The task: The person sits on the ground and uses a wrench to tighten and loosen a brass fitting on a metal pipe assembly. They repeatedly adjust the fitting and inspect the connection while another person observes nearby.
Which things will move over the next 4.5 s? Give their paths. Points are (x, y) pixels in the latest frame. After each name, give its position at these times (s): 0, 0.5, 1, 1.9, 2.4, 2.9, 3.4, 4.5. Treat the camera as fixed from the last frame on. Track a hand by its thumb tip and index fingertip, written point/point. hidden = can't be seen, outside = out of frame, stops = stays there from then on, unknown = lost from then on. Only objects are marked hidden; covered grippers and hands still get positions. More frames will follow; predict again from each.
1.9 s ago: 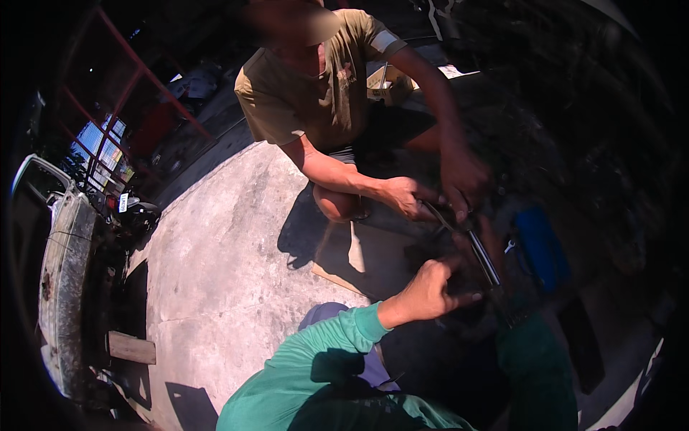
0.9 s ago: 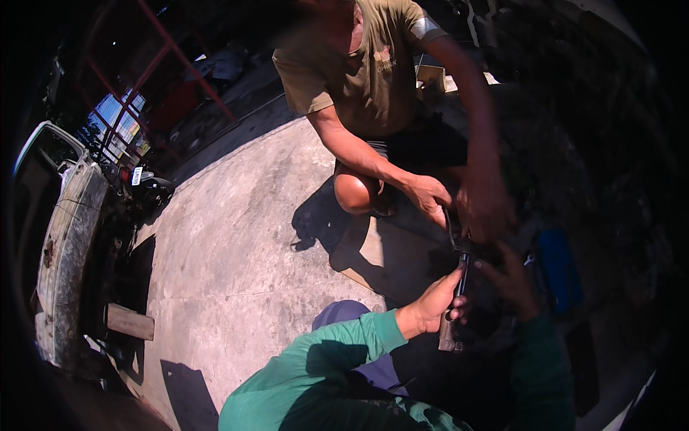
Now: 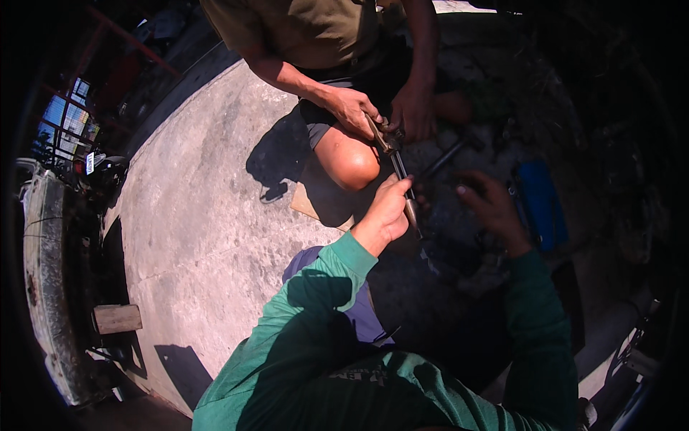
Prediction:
brass and steel cutting torch: (399, 168) (401, 169) (403, 171) (420, 174) (415, 180) (412, 181) (412, 181) (437, 182)
left hand: (409, 175)/(419, 175) (414, 177)/(421, 176) (421, 178)/(422, 182) (436, 190)/(428, 191) (430, 198)/(420, 194) (428, 199)/(419, 191) (426, 199)/(419, 194) (422, 168)/(445, 193)
right hand: (459, 190)/(457, 177) (459, 193)/(458, 181) (454, 191)/(453, 185) (443, 167)/(445, 166) (425, 139)/(425, 149) (408, 136)/(413, 151) (414, 143)/(418, 143) (455, 148)/(450, 145)

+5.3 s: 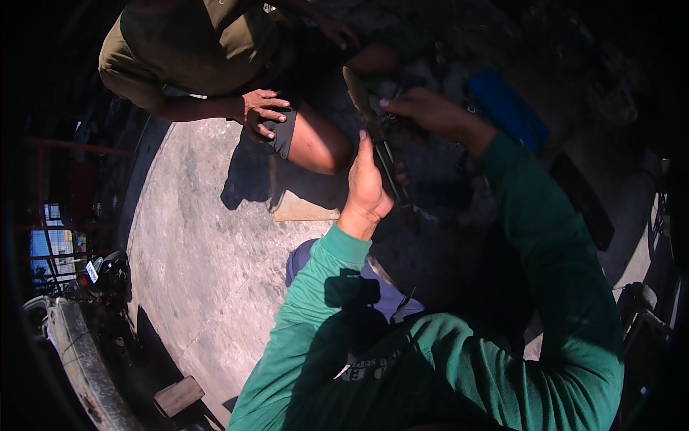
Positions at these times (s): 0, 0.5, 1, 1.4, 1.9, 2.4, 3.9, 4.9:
brass and steel cutting torch: (382, 154) (380, 159) (381, 156) (382, 155) (382, 152) (382, 150) (370, 146) (403, 179)
left hand: (356, 131)/(394, 141) (355, 130)/(391, 149) (355, 128)/(392, 148) (358, 130)/(392, 143) (359, 130)/(391, 141) (359, 128)/(393, 136) (348, 135)/(384, 134) (427, 187)/(413, 170)
right hand: (380, 103)/(394, 120) (377, 102)/(394, 130) (378, 104)/(394, 129) (380, 113)/(395, 127) (382, 114)/(383, 112) (383, 113)/(382, 110) (388, 139)/(389, 137) (427, 171)/(410, 163)

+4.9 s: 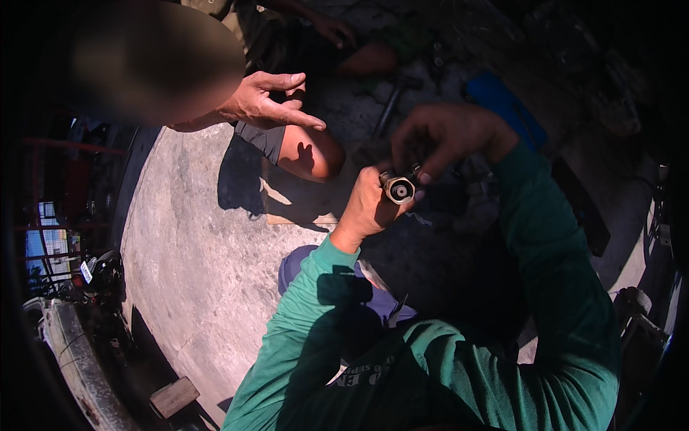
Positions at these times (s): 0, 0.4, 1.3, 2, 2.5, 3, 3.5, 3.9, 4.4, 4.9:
brass and steel cutting torch: (395, 189) (395, 195) (388, 183) (396, 176) (390, 180) (397, 175) (407, 164) (401, 161) (394, 161) (393, 159)
small silver open-end wrench: (462, 119) (462, 119) (462, 119) (462, 119) (462, 119) (465, 111) (444, 147) (433, 151) (419, 150) (423, 149)
left hand: (419, 197)/(406, 179) (415, 195)/(402, 176) (413, 188)/(405, 170) (417, 174)/(414, 168) (408, 164)/(406, 162) (416, 157)/(414, 164) (378, 127)/(417, 140) (400, 134)/(403, 131) (367, 132)/(404, 128) (366, 135)/(401, 130)
right hand: (420, 182)/(403, 174) (413, 175)/(403, 175) (409, 170)/(396, 168) (456, 101)/(450, 91) (455, 140)/(457, 136) (472, 123)/(472, 112) (476, 183)/(469, 166) (465, 178)/(456, 161) (454, 183)/(444, 159) (453, 180)/(443, 159)

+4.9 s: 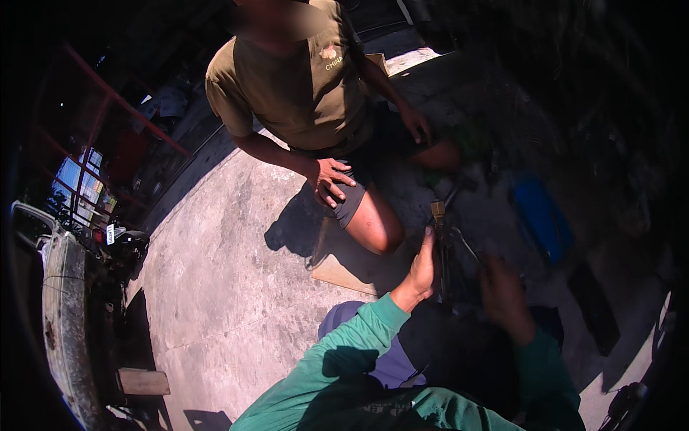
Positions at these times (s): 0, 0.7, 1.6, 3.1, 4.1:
brass and steel cutting torch: (442, 250) (441, 249) (427, 254) (431, 263) (376, 301)
small silver open-end wrench: (470, 249) (470, 255) (508, 264) (524, 250) (516, 277)
left hand: (427, 227)/(453, 228) (435, 236)/(451, 233) (417, 224)/(458, 220) (421, 222)/(443, 235) (353, 290)/(365, 283)
right hand: (485, 275)/(481, 257) (490, 283)/(485, 266) (514, 262)/(507, 249) (529, 251)/(535, 241) (536, 224)/(531, 205)

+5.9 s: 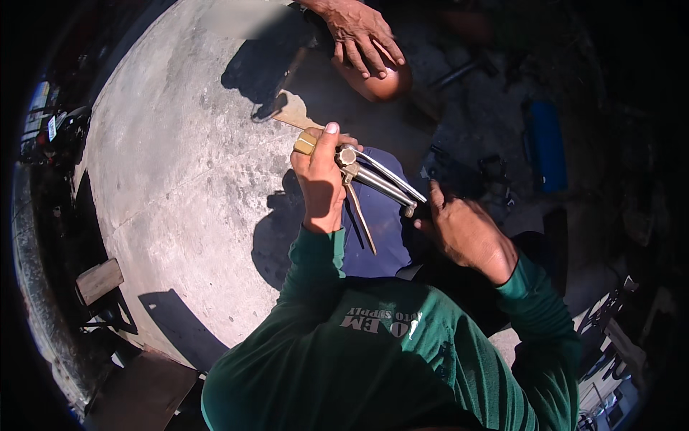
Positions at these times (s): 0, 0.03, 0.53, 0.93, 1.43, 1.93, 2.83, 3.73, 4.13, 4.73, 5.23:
brass and steel cutting torch: (368, 177) (363, 180) (357, 187) (357, 187) (384, 185) (424, 169) (472, 129) (473, 126) (454, 127) (433, 138) (389, 152)
long silver ring wrench: (398, 181) (395, 183) (406, 159) (402, 199) (418, 193) (451, 130) (497, 121) (510, 143) (490, 134) (474, 138) (525, 157)
left hand: (341, 117)/(348, 133) (334, 121)/(343, 136) (313, 127)/(322, 144) (319, 116)/(330, 128) (315, 88)/(351, 120) (410, 36)/(443, 91) (475, 38)/(485, 71) (476, 104)/(477, 116) (464, 108)/(462, 122) (449, 117)/(450, 127) (407, 120)/(409, 129)
right hand: (424, 218)/(441, 182) (422, 214)/(438, 180) (407, 186)/(411, 175) (407, 207)/(389, 174) (426, 215)/(405, 169) (461, 146)/(452, 128) (502, 101)/(490, 108) (502, 108)/(490, 118) (477, 117)/(473, 124) (458, 125)/(462, 126) (511, 160)/(512, 155)

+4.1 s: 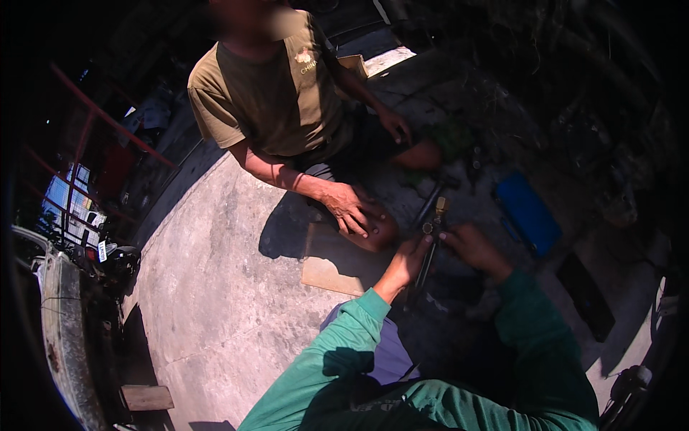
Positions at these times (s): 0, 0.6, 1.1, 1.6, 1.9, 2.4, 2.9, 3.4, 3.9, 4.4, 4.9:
brass and steel cutting torch: (428, 253) (415, 269) (385, 291) (387, 291) (426, 261) (426, 259) (415, 278) (423, 270) (423, 270) (423, 273) (429, 259)
long silver ring wrench: (458, 244) (446, 254) (516, 237) (501, 250) (490, 253) (460, 267) (481, 254) (454, 262) (458, 260) (473, 258) (456, 261)
left hand: (429, 236)/(435, 246) (419, 249)/(427, 254) (389, 264)/(397, 269) (400, 268)/(398, 270) (424, 233)/(433, 239) (428, 232)/(434, 232) (431, 251)/(435, 253) (425, 238)/(435, 241) (425, 237)/(435, 241) (433, 243)/(438, 240) (430, 230)/(439, 226)
right hand: (440, 237)/(444, 243) (427, 252)/(435, 249) (505, 247)/(506, 242) (503, 258)/(502, 251) (486, 249)/(479, 242) (450, 249)/(445, 256) (452, 251)/(456, 242) (438, 242)/(431, 255) (441, 244)/(438, 253) (446, 249)/(451, 241) (445, 232)/(437, 251)

